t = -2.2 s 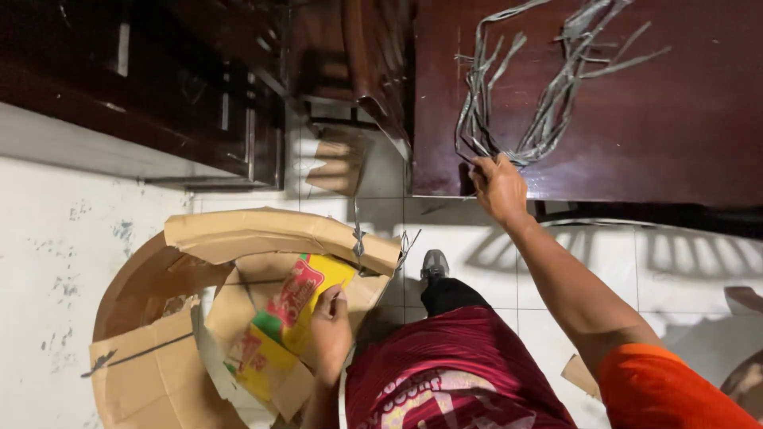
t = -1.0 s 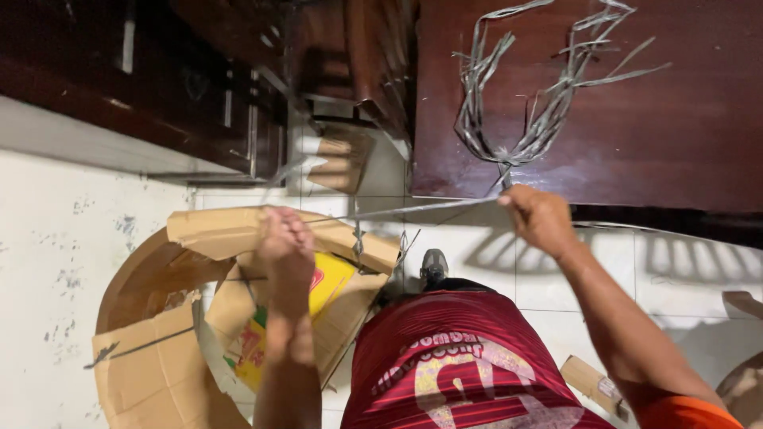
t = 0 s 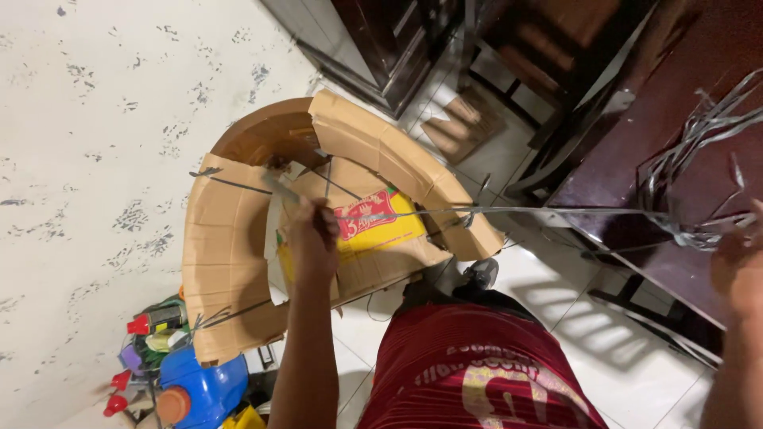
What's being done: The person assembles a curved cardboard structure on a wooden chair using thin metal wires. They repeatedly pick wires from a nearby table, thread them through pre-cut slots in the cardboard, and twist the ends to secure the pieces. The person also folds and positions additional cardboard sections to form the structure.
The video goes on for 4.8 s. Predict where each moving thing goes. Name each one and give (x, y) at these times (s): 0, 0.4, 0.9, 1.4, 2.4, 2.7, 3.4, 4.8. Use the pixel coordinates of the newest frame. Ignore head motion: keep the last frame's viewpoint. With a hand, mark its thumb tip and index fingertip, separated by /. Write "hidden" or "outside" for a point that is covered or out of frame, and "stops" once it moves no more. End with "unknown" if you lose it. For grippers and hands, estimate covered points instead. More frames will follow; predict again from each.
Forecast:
gray plastic tie strand: (501, 210) (427, 217) (388, 255) (387, 282) (359, 228) (364, 218) (387, 137) (334, 123)
left hand: (311, 201)/(325, 203) (430, 219)/(451, 233) (341, 216)/(348, 211) (358, 239)/(369, 235) (355, 187)/(361, 191) (360, 162)/(365, 169) (372, 159)/(373, 163) (324, 106)/(332, 116)
right hand: (725, 230)/(744, 204) (453, 280)/(452, 233) (454, 287)/(448, 295) (407, 289)/(407, 297) (385, 180)/(388, 173) (380, 139)/(379, 126) (396, 113)/(398, 120) (341, 122)/(337, 114)

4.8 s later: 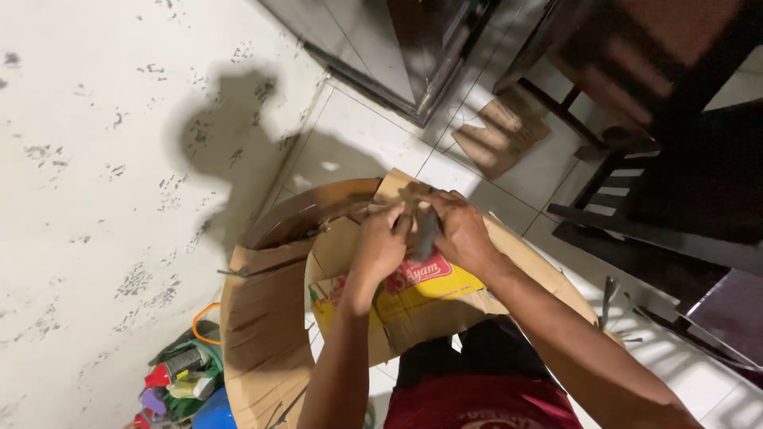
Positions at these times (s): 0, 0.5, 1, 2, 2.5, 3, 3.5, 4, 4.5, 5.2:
gray plastic tie strand: (422, 232) (426, 209) (431, 189) (431, 186) (415, 189) (415, 198) (422, 204) (417, 214) (421, 200) (421, 200)
left hand: (418, 224)/(421, 226) (378, 195)/(389, 188) (423, 195)/(428, 200) (428, 197)/(431, 211) (419, 179)/(427, 198) (394, 179)/(407, 190) (435, 225)/(425, 211) (420, 227)/(414, 237) (414, 234)/(413, 245) (406, 210)/(406, 223)
right hand: (426, 225)/(417, 210) (439, 201)/(424, 202) (459, 195)/(463, 188) (437, 192)/(438, 173) (429, 208)/(424, 189) (438, 206)/(438, 207) (430, 211)/(433, 211) (436, 207)/(442, 209) (447, 139)/(444, 159) (453, 132)/(449, 146)

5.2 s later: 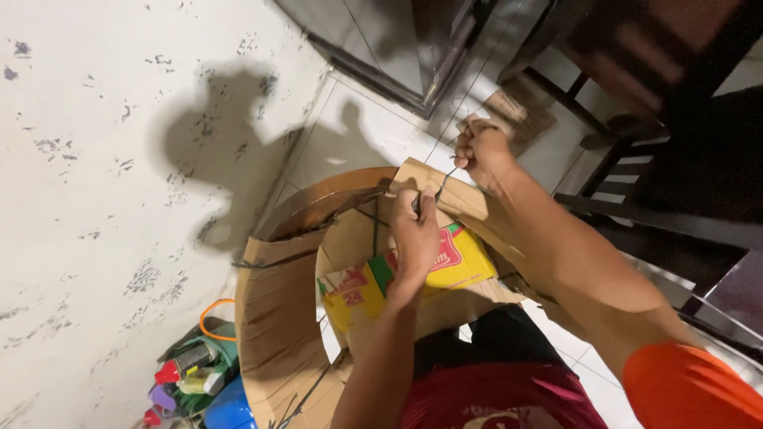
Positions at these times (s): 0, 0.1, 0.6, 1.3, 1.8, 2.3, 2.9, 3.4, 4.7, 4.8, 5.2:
gray plastic tie strand: (441, 187) (438, 192) (439, 193) (456, 168) (462, 160) (450, 161) (441, 166) (440, 172) (446, 181) stops
left hand: (428, 197)/(429, 210) (434, 202)/(427, 207) (435, 230)/(436, 232) (447, 172)/(449, 161) (454, 166)/(452, 171) (449, 164)/(448, 179) (440, 162)/(444, 175) (439, 176)/(412, 146) (444, 198)/(443, 197) (441, 205)/(438, 207) (446, 207)/(439, 210)
right hand: (471, 118)/(468, 132) (474, 117)/(470, 133) (478, 123)/(472, 140) (506, 117)/(492, 137) (473, 110)/(475, 132) (460, 168)/(454, 158) (447, 176)/(453, 151) (443, 176)/(443, 173) (454, 165)/(460, 169) (458, 157)/(469, 163) (474, 146)/(470, 159)

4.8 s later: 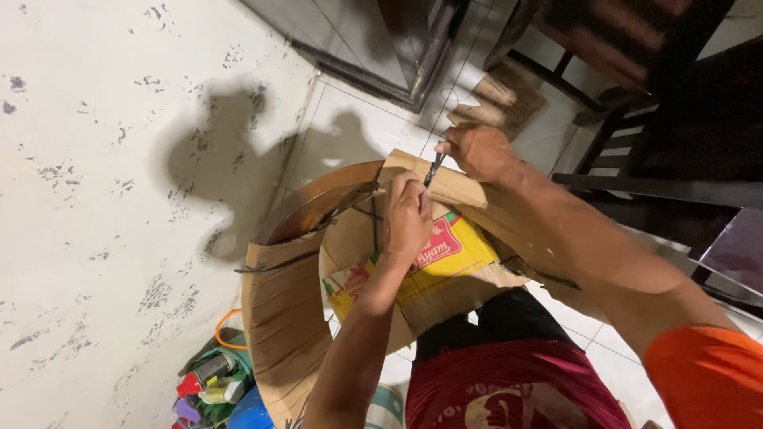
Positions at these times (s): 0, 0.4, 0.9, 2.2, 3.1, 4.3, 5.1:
gray plastic tie strand: (432, 173) (431, 169) (425, 160) (414, 204) stops
left hand: (428, 193)/(425, 196) (433, 195)/(427, 198) (416, 172)/(423, 173) (454, 383)/(449, 370) (473, 405)/(457, 380) (277, 360)/(251, 359) (279, 366)/(254, 372)
right hand: (440, 145)/(452, 150) (453, 133)/(451, 145) (436, 121)/(434, 132) (469, 345)/(471, 332) (539, 416)/(533, 395) (473, 348)/(481, 331) (490, 290)/(493, 294)

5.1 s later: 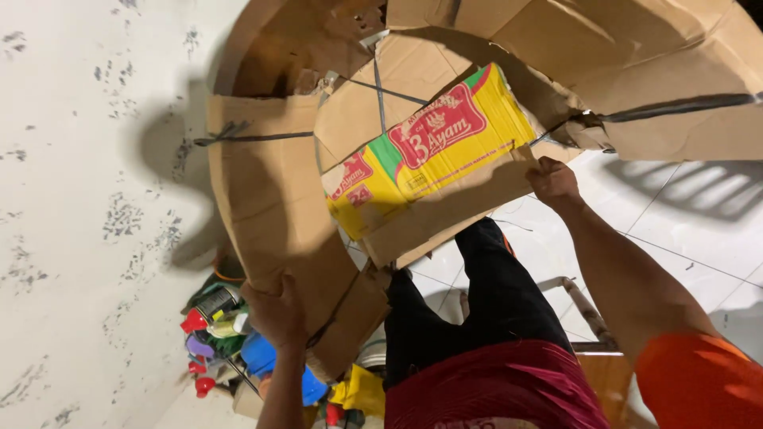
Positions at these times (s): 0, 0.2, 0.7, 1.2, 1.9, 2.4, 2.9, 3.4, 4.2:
cardboard sheet with yellow and red print: (429, 167) (428, 165) (328, 274) (273, 332) (288, 347) (284, 331) (334, 368) (260, 403) (256, 357)
left hand: (285, 273)/(256, 283) (289, 268)/(258, 272) (302, 384)/(285, 324) (250, 378)/(254, 348) outside/(208, 398) (247, 414)/(253, 360) (199, 331)/(208, 288) (159, 329)/(202, 271) (129, 391)/(151, 294)
right hand: (532, 171)/(536, 175) (526, 172)/(534, 161) (353, 367)/(353, 363) (355, 370)/(365, 343) (408, 330)/(397, 309) (418, 339)/(387, 315) (407, 364)/(417, 367) (384, 416)/(391, 370) outside/(360, 407)

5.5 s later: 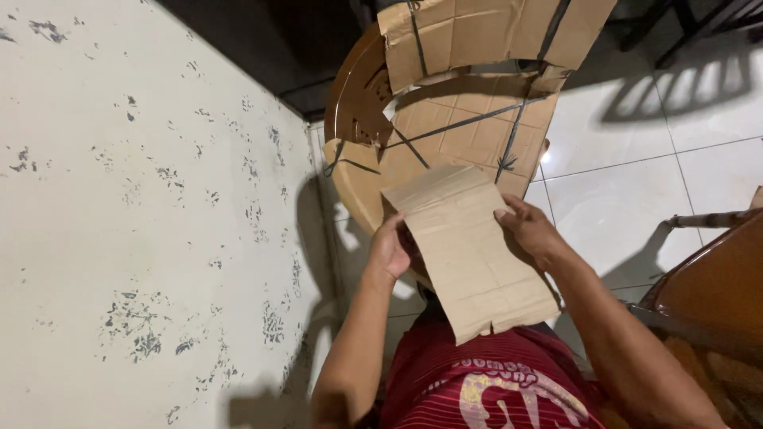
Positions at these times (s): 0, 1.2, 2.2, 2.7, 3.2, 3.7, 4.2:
cardboard sheet with yellow and red print: (471, 250) (518, 228) (422, 247) (407, 208) (380, 152) (413, 201) (405, 157)
left hand: (406, 213)/(410, 207) (448, 208)/(428, 205) (372, 271)/(365, 243) (363, 251)/(348, 192) (347, 194)/(354, 149) (407, 172)/(394, 154) (396, 115)/(397, 57)
right hand: (492, 212)/(492, 194) (574, 198)/(554, 194) (472, 297)/(467, 246) (465, 251)/(478, 178) (467, 162)/(516, 121) (467, 225)/(470, 222) (462, 208)/(470, 205)

